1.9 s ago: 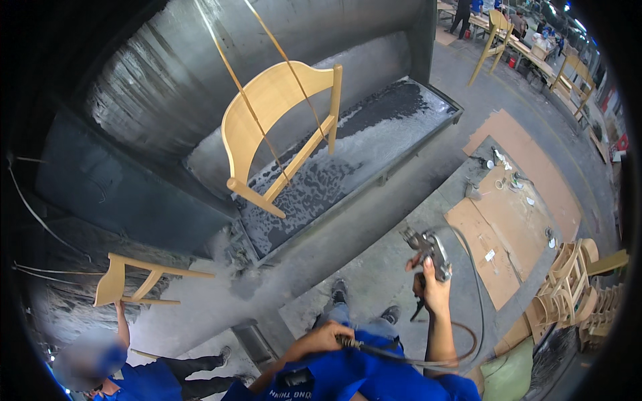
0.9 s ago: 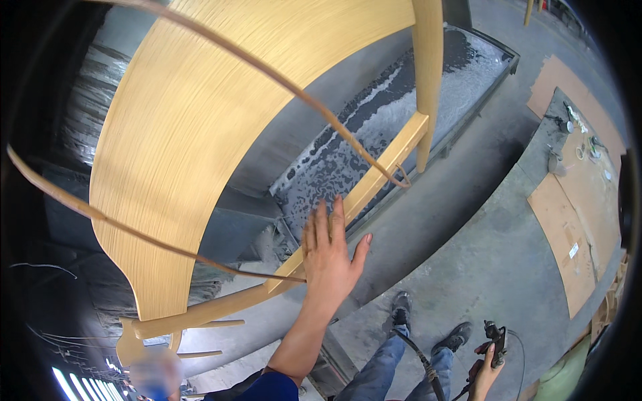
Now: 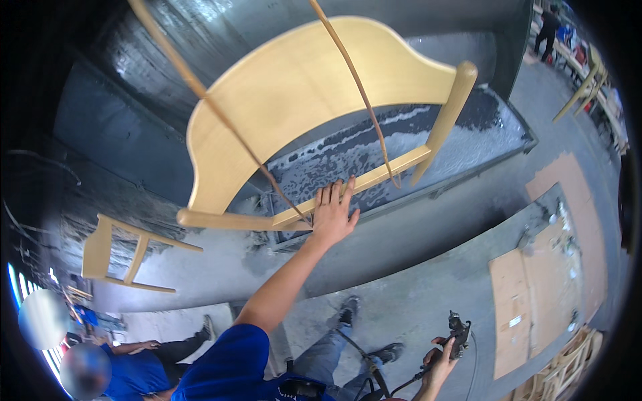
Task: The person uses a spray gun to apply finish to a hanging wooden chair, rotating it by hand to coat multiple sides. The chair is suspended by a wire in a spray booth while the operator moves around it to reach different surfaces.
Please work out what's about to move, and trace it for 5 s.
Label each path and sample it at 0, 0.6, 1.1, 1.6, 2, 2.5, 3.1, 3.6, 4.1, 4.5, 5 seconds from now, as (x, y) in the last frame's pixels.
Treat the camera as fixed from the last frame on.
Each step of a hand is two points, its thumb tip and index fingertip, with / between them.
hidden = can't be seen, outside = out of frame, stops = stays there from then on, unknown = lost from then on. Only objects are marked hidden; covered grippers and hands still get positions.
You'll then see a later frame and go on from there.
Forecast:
light wooden chair back frame: (306, 90) (283, 99) (283, 99) (283, 99) (283, 99) (293, 118) (260, 120) (262, 132) (230, 298) (223, 393) (221, 381)
metal spray gun with hoses: (457, 336) outside outside outside outside outside outside (422, 365) (390, 388) outside (380, 399)
left hand: (356, 211)/(351, 177) (338, 336)/(335, 327) (297, 396)/(299, 396) (287, 330)/(290, 327) (237, 283)/(248, 276) (253, 218)/(276, 217) (267, 243)/(286, 219) (264, 264)/(284, 245) (285, 339)/(302, 310) (321, 375)/(331, 345) (324, 373)/(332, 342)
right hand: (457, 340)/(453, 334) outside/(482, 394) unknown

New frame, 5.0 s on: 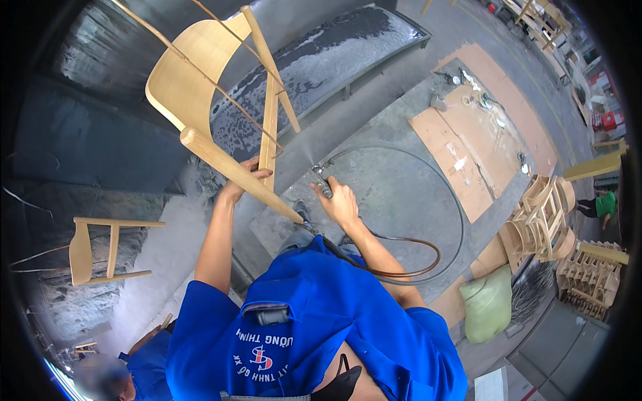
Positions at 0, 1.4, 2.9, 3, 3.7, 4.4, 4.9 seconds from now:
light wooden chair back frame: (196, 80) (179, 82) (204, 75) (202, 76) (184, 94) (186, 97) (186, 105)
metal spray gun with hoses: (322, 182) (383, 218) (385, 218) (384, 217) (373, 190) (344, 217) (369, 217)
left hand: (269, 174)/(268, 156) (252, 154)/(248, 143) (257, 116)/(250, 106) (256, 115)/(247, 106) (228, 130)/(223, 129) (222, 126)/(235, 131) (234, 127)/(248, 131)
right hand: (314, 186)/(328, 189) (390, 243)/(376, 230) (376, 224)/(384, 233) (373, 223)/(382, 231) (365, 198)/(371, 211) (341, 224)/(348, 228) (364, 225)/(366, 230)

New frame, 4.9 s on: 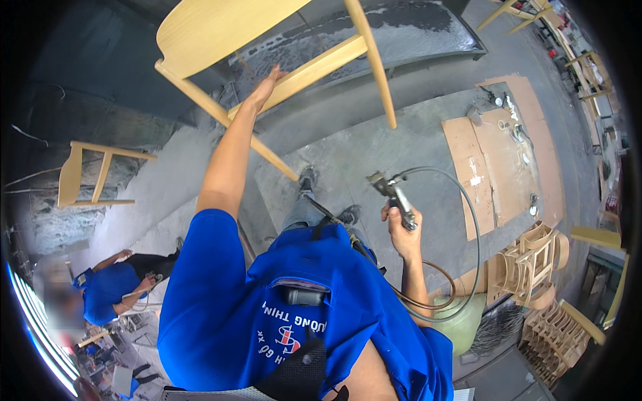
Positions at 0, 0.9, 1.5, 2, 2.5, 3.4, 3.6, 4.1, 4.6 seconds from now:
light wooden chair back frame: (236, 25) (265, 31) (259, 21) (238, 22) (224, 29) (212, 34) (212, 33) (206, 37) (203, 44)
metal spray gun with hoses: (396, 199) (369, 199) (351, 156) (411, 178) (445, 166) (348, 172) (403, 101) (304, 188) (289, 203)
left hand: (277, 65)/(289, 75) (285, 78)/(291, 80) (286, 88)/(289, 85) (304, 91)/(287, 77) (291, 93)/(272, 81) (276, 94)/(258, 83) (275, 93)/(257, 82) (269, 90)/(250, 81) (264, 87)/(242, 79)
right hand: (390, 205)/(387, 212) (364, 202)/(372, 216) (343, 174)/(353, 180) (397, 198)/(392, 191) (441, 187)/(419, 181) (366, 203)/(356, 175) (404, 133)/(381, 127) (323, 265)/(307, 160) (316, 287)/(284, 183)

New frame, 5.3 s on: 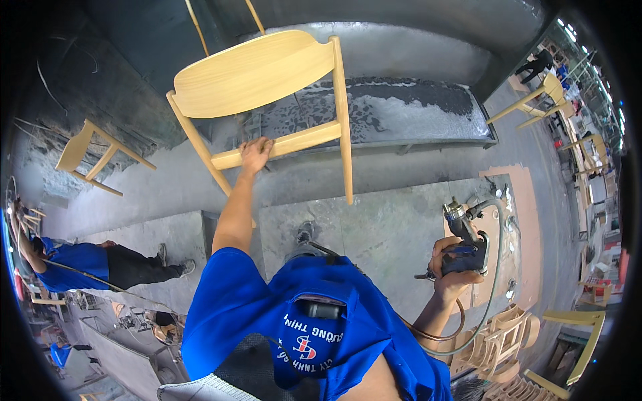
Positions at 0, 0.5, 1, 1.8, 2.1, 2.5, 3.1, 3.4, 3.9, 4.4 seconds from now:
light wooden chair back frame: (256, 78) (262, 78) (258, 75) (222, 91) (237, 86) (262, 56) (266, 38) (271, 46) (237, 124) (191, 137)
metal spray gun with hoses: (465, 243) (467, 248) (437, 253) (403, 238) (387, 220) (382, 211) (396, 224) (401, 235) (397, 258) (379, 271)
left hand: (272, 143)/(268, 141) (274, 142)/(272, 141) (278, 136)/(275, 135) (260, 153)/(246, 134) (266, 142)/(250, 127) (279, 191)/(280, 190) (266, 115)/(272, 100) (285, 122)/(286, 108) (283, 189)/(297, 194) (257, 226)/(285, 240)
right hand: (480, 281)/(459, 221) (477, 287)/(455, 233) (456, 297)/(433, 235) (416, 259)/(400, 227) (394, 238)/(384, 217) (389, 226)/(379, 218) (406, 241)/(389, 239) (412, 250)/(396, 245) (398, 267)/(396, 251) (375, 276)/(375, 261)

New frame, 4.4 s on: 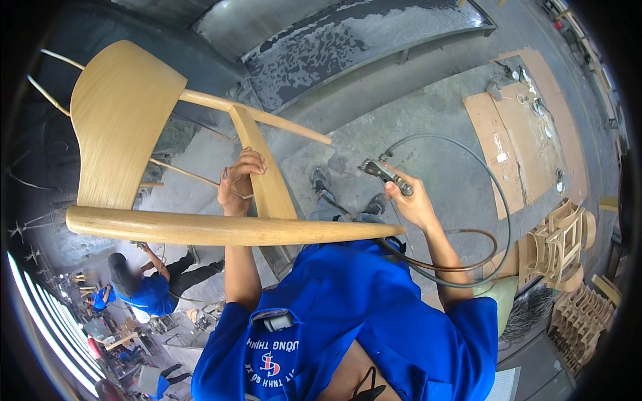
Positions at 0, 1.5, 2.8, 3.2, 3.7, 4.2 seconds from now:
light wooden chair back frame: (130, 125) (163, 64) (161, 71) (162, 71) (161, 74) (150, 90)
metal spray gun with hoses: (388, 176) (368, 197) (500, 169) (464, 154) (443, 160) (418, 158)
left hand: (224, 170)/(263, 174) (276, 75)/(272, 67) (254, 102)/(252, 96) (252, 103)/(251, 98) (258, 91)/(256, 91) (249, 108)/(241, 102)
right hand: (382, 182)/(382, 167) (364, 203)/(368, 205) (528, 207)/(487, 134) (490, 173)/(456, 139) (448, 173)/(438, 151) (409, 172)/(414, 148)

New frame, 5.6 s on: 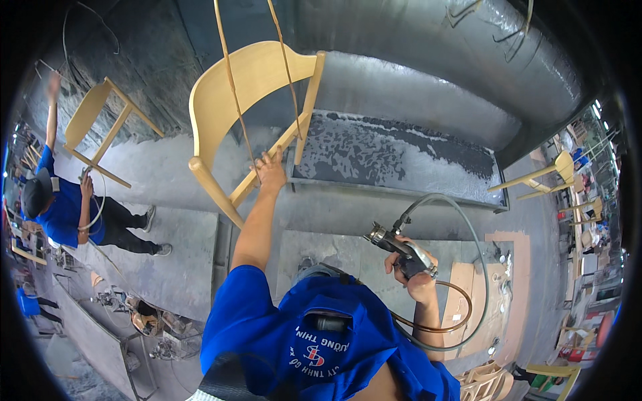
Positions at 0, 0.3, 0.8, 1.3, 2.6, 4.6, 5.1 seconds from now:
light wooden chair back frame: (239, 85) (232, 78) (268, 98) (277, 83) (288, 86) (286, 95) (287, 81)
metal spray gun with hoses: (403, 253) (406, 202) (433, 222) (451, 241) (437, 283) outside hidden
left hand: (281, 172)/(276, 146) (272, 154)/(262, 134) (293, 164)/(295, 168) (308, 127)/(302, 120) (331, 161)/(325, 161) (294, 128)/(282, 112) (292, 121)/(277, 110)
right hand: (424, 270)/(395, 233) (415, 227)/(404, 192) (439, 236)/(423, 228) (457, 265)/(434, 245) (457, 306)/(431, 263) unknown

